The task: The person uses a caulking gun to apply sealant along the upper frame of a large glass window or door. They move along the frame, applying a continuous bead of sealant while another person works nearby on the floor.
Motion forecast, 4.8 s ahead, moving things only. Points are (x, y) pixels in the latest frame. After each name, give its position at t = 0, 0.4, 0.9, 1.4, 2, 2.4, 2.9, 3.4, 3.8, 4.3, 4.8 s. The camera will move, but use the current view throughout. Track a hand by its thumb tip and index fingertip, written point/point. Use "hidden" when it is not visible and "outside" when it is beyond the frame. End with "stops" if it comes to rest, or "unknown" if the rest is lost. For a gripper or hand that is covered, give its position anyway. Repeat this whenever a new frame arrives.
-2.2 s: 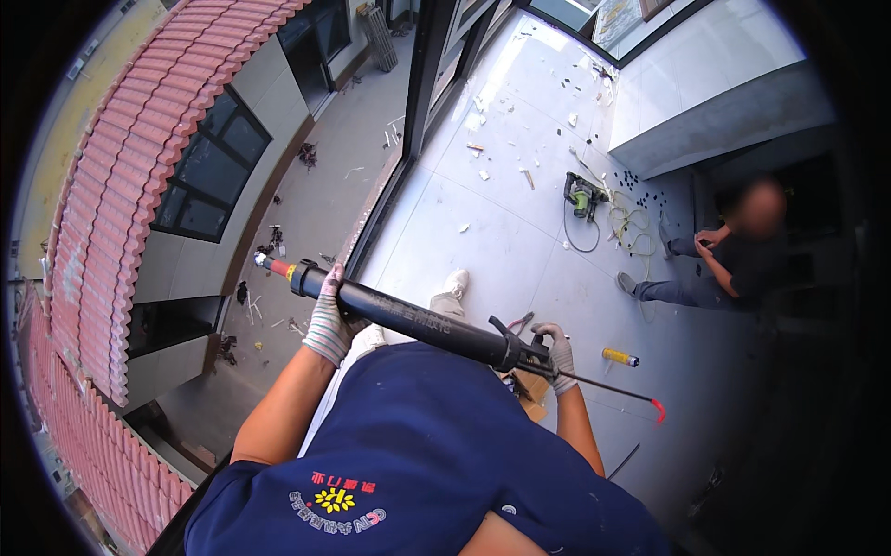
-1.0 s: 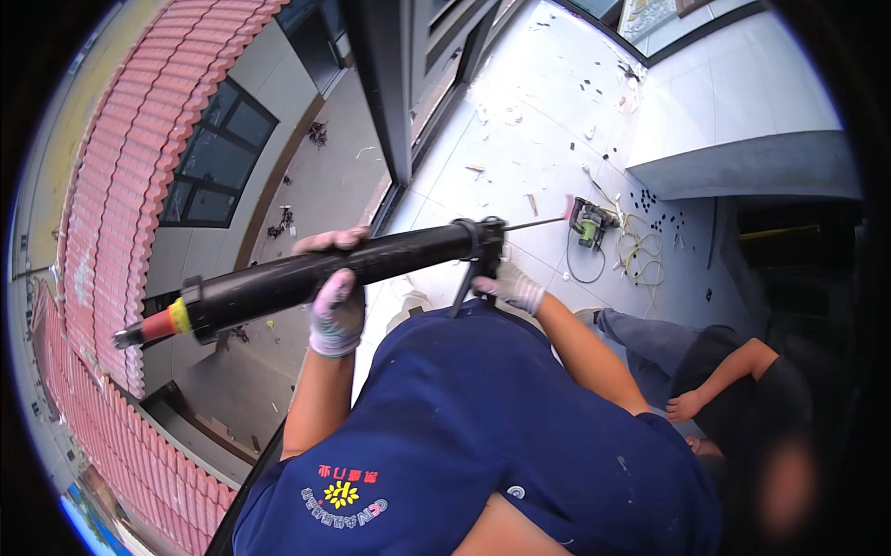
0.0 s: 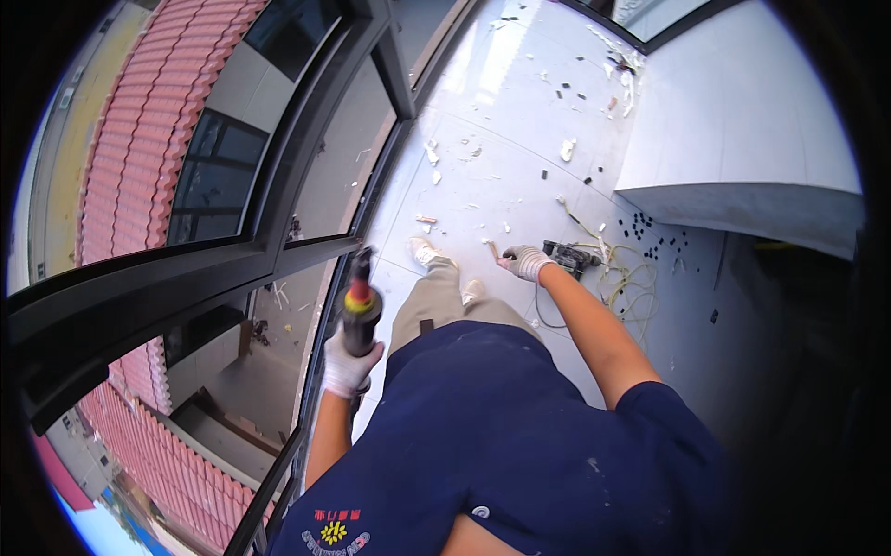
black caulking gun: (358, 338) (375, 292) (412, 287) (407, 280) (422, 233) (452, 231) (488, 371) (494, 424) (440, 445) (365, 483) (327, 498)
crumpled white tissue: (432, 153) (432, 153) (432, 153) (426, 155) (457, 135) (459, 80) (462, 359) (449, 505) (361, 522) (272, 532) (176, 514)
left hand: (379, 347)/(366, 338) (399, 293)/(386, 291) (431, 285)/(422, 291) (430, 281)/(415, 280) (449, 232)/(432, 237) (484, 228)/(465, 229) (514, 361)/(489, 355) (511, 414)/(488, 411) (447, 436)/(427, 433) (371, 479)/(364, 473) (333, 500)/(327, 492)
right hand: (497, 262)/(504, 256) (500, 201)/(506, 199) (455, 160)/(458, 160) (429, 167)/(435, 163) (472, 143)/(460, 145) (496, 91)/(441, 96) (497, 343)/(435, 356) (493, 505)/(436, 484) (381, 525)/(362, 507) (282, 536)/(276, 523) (190, 530)/(184, 517)

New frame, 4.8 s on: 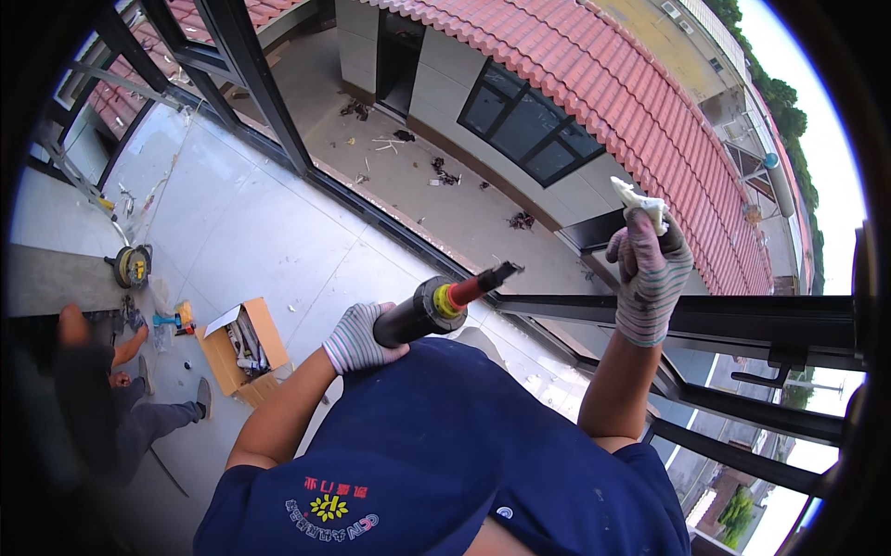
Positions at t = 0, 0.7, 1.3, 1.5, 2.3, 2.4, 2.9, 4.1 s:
black caulking gun: (391, 328) (383, 309) (375, 305) (372, 304) (380, 305) (378, 305) (375, 303) (373, 295)
crumpled white tissue: (640, 204) (499, 243) (515, 242) (550, 228) (522, 213) stops
left hand: (406, 349)/(396, 326) (394, 334)/(385, 309) (389, 328)/(376, 303) (386, 326)/(376, 301) (392, 327)/(381, 304) (391, 327)/(380, 302) (385, 326)/(380, 301) (381, 323)/(382, 310)
right hand: (628, 215)/(622, 202) (523, 262)/(511, 221) (530, 256)/(531, 227) (542, 237)/(554, 207) (521, 228)/(528, 200) (521, 226)/(525, 202) (510, 228)/(526, 207) (513, 225)/(522, 205)

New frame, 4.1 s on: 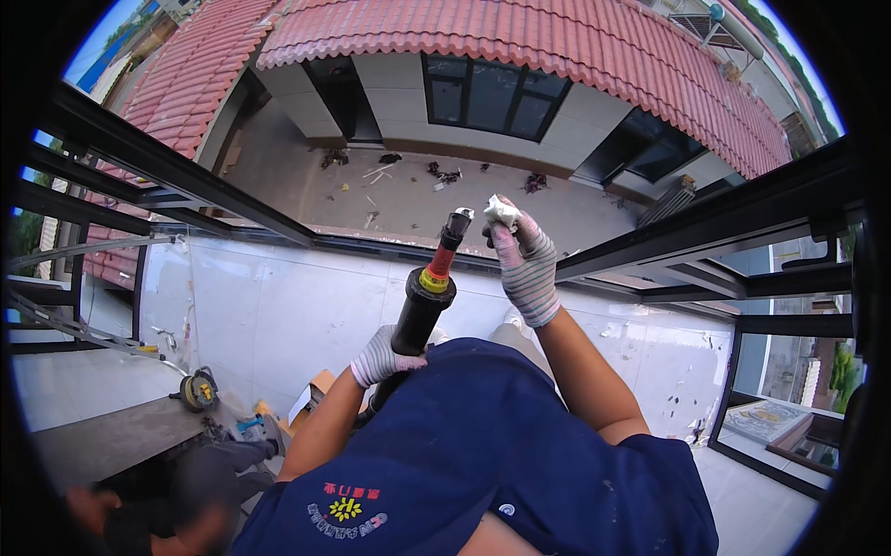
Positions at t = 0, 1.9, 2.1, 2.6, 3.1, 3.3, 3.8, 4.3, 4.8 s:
black caulking gun: (408, 342) (341, 329) (306, 288) (356, 239) (360, 225) (353, 211) (336, 198) (327, 209) (323, 209)
left hand: (425, 365)/(423, 351) (360, 329)/(352, 316) (326, 281)/(312, 264) (316, 229)/(319, 209) (329, 217)/(325, 199) (324, 199)/(324, 184) (307, 187)/(313, 172) (298, 202)/(301, 186) (298, 204)/(302, 189)
right hand: (496, 227)/(496, 202) (534, 327)/(536, 324) (536, 328)/(538, 331) (585, 243)/(540, 255) (575, 189)/(558, 207) (604, 177)/(578, 207) (584, 186)/(570, 215) (579, 182)/(580, 172) (583, 144)/(592, 145)

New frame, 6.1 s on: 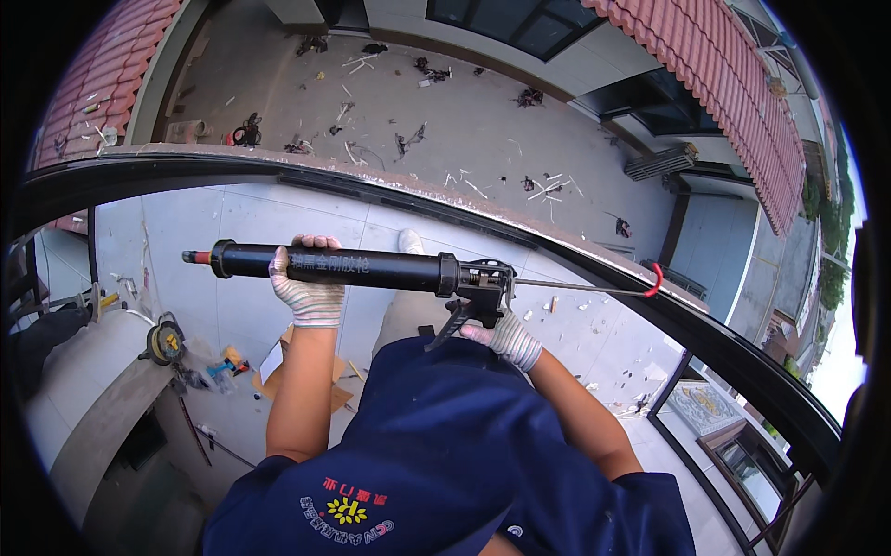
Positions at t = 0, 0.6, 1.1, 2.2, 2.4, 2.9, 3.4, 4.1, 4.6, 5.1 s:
black caulking gun: (355, 268) (452, 257) (481, 248) (458, 164) (437, 146) (412, 140) (406, 134) (402, 132) (403, 132) (411, 133)
left hand: (281, 251)/(301, 241) (415, 234)/(429, 236) (450, 219)/(463, 231) (437, 155)/(442, 168) (418, 140)/(424, 151) (395, 138)/(402, 146) (389, 135)/(396, 142) (385, 134)/(393, 137) (387, 134)/(393, 136) (395, 136)/(402, 139)
right hand: (464, 330)/(463, 298) (562, 322)/(558, 294) (577, 324)/(570, 291) (525, 165)/(518, 182) (494, 140)/(490, 153) (455, 122)/(456, 141) (445, 114)/(450, 131) (438, 111)/(444, 125) (439, 114)/(447, 126) (446, 114)/(454, 127)

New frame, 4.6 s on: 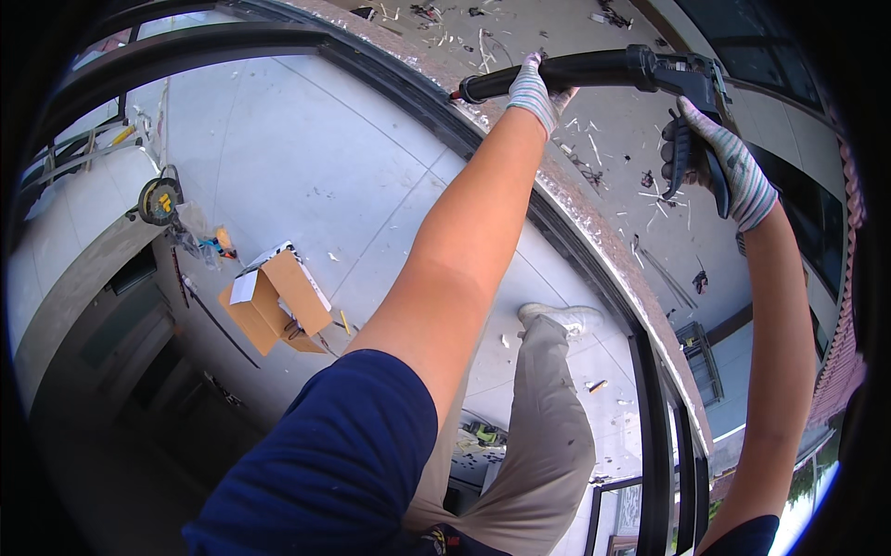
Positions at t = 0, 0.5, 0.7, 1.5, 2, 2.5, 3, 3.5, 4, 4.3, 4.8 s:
black caulking gun: (567, 71) (584, 84) (583, 86) (606, 113) (621, 131) (628, 141) (638, 160) (654, 180) (662, 196) (670, 207) (677, 222)
left hand: (532, 53)/(542, 62) (545, 65)/(555, 74) (543, 64)/(555, 75) (566, 88)/(576, 95) (581, 103)/(590, 110) (588, 109)/(597, 119) (602, 127)/(609, 137) (614, 145)/(623, 151) (624, 161)/(632, 167) (631, 171)/(639, 176) (640, 187)/(647, 191)
right hand: (680, 102)/(673, 136) (696, 119)/(686, 150) (701, 123)/(681, 147) (718, 158)/(696, 182) (726, 185)/(717, 220) (741, 198)/(712, 216) (741, 221)/(725, 250) (748, 247)/(726, 267) (752, 263)/(731, 280) (753, 275)/(736, 296) (752, 293)/(741, 317)

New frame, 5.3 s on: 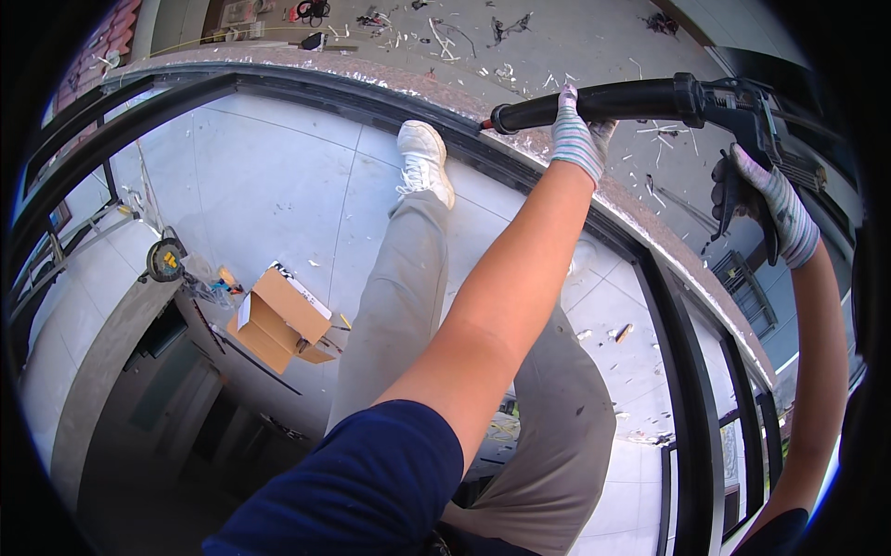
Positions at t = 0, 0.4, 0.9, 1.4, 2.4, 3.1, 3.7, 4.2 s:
black caulking gun: (610, 101) (630, 120) (649, 139) (664, 157) (687, 185) (703, 206) (714, 221) (723, 234)
left hand: (562, 85)/(581, 92) (584, 98)/(596, 108) (607, 114)/(615, 123) (623, 130)/(633, 138) (653, 158)/(661, 165) (676, 181)/(682, 185) (689, 196)/(694, 200) (702, 212)/(708, 214)
right hand: (732, 145)/(723, 179) (748, 172)/(744, 206) (760, 199)/(755, 229) (765, 222)/(754, 241) (774, 253)/(763, 263) (779, 273)/(777, 290) (783, 289)/(779, 291) (787, 300)/(786, 305)

